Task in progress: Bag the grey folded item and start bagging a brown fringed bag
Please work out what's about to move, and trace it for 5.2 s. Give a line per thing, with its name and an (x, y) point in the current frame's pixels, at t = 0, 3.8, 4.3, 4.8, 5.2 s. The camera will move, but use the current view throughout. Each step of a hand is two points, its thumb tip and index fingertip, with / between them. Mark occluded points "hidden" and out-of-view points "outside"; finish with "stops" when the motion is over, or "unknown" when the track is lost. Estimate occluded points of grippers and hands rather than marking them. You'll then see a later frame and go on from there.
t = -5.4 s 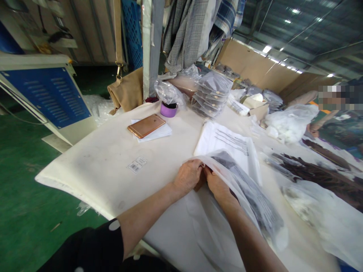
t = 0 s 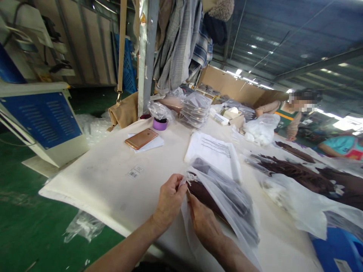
dark folded item in a translucent plastic bag: (223, 199) (226, 197) (232, 199) (239, 200) (233, 203)
right hand: (194, 206)/(185, 194) (262, 262)/(247, 249) unknown

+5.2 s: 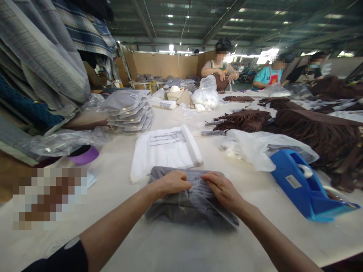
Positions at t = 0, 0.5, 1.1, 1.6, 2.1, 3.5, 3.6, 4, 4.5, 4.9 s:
dark folded item in a translucent plastic bag: (192, 200) (192, 199) (192, 200) (191, 200) (190, 200) (186, 205) (186, 205) (184, 203) (186, 205) (187, 206)
left hand: (190, 186)/(186, 189) (188, 185)/(190, 192) (195, 196)/(196, 200) (202, 205)/(202, 207) (185, 212)/(187, 217) (173, 234)/(166, 225) (174, 243)/(166, 227) (177, 237)/(172, 225) (161, 235)/(170, 222) outside
right hand: (209, 183)/(200, 181) (192, 182)/(189, 179) (187, 181)/(190, 179) (188, 184)/(190, 180) (187, 186)/(190, 181) (186, 186)/(191, 183) (186, 186)/(191, 182) (188, 186)/(191, 183) (271, 233)/(261, 218) (272, 269)/(248, 261)

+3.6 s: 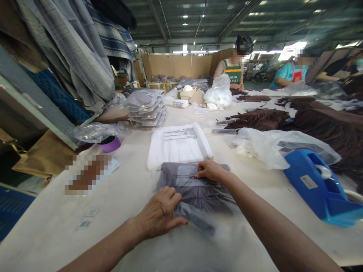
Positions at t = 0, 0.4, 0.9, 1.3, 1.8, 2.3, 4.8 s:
dark folded item in a translucent plastic bag: (196, 193) (194, 190) (197, 190) (197, 192) (196, 202) (194, 203) (192, 193)
left hand: (185, 220)/(178, 207) (188, 216)/(183, 207) (175, 211)/(182, 201) (134, 252)/(164, 253) (149, 200)/(150, 209) (142, 205)/(146, 207) (197, 203)/(202, 186)
right hand: (196, 176)/(201, 174) (198, 176)/(201, 174) (279, 223)/(269, 208) (277, 253)/(253, 242) (251, 213)/(251, 231) (239, 211)/(244, 223) (346, 233)/(344, 236)

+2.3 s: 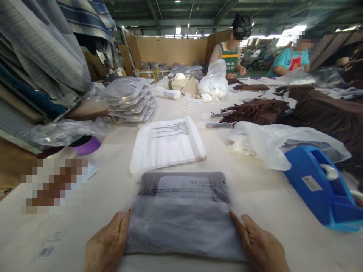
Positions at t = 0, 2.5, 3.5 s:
dark folded item in a translucent plastic bag: (183, 214) (180, 203) (180, 203)
left hand: (120, 221)/(127, 219) (186, 214)/(191, 194) (190, 216)/(192, 191)
right hand: (234, 221)/(239, 233) (359, 252)/(353, 250) (222, 189)/(231, 194)

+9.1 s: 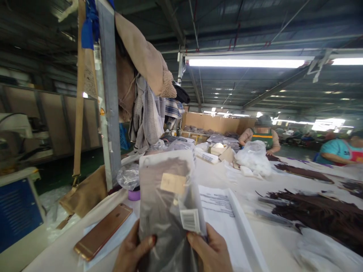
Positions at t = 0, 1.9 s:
left hand: (149, 232)/(151, 215) (175, 174)/(183, 161)

